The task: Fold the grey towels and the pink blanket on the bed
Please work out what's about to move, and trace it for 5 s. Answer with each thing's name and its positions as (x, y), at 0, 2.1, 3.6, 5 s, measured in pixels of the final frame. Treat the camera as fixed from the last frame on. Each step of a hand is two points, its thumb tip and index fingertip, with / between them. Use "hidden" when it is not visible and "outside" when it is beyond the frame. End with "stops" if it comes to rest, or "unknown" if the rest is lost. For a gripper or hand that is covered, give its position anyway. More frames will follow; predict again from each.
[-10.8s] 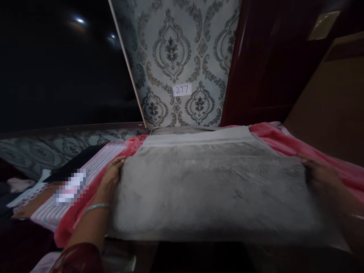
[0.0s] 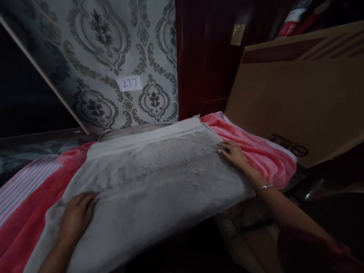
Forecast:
grey plush towel: (156, 182) (167, 177) (171, 182) (164, 182)
right hand: (218, 151)/(216, 146) (202, 146)/(201, 144) (185, 177)/(184, 174) (184, 175)/(182, 173)

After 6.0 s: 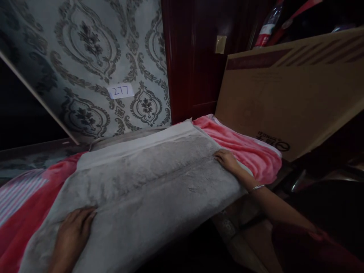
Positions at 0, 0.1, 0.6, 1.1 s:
left hand: (95, 214)/(94, 213) (94, 214)/(94, 213) (92, 214)/(93, 213) (87, 219)/(90, 216)
right hand: (214, 157)/(211, 157) (218, 156)/(215, 156) (224, 152)/(220, 152) (216, 159)/(212, 156)

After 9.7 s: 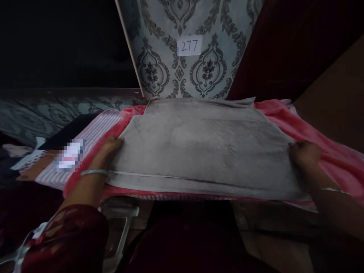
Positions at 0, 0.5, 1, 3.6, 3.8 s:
grey plush towel: (202, 152) (195, 153) (194, 156) (193, 148) (192, 149)
right hand: (290, 142)/(292, 146) (285, 144)/(290, 142) (229, 146)/(227, 137) unknown

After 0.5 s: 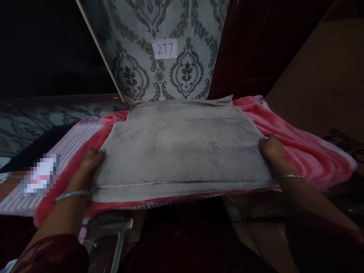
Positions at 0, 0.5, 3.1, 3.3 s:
right hand: (261, 138)/(265, 136) (213, 145)/(211, 136) unknown

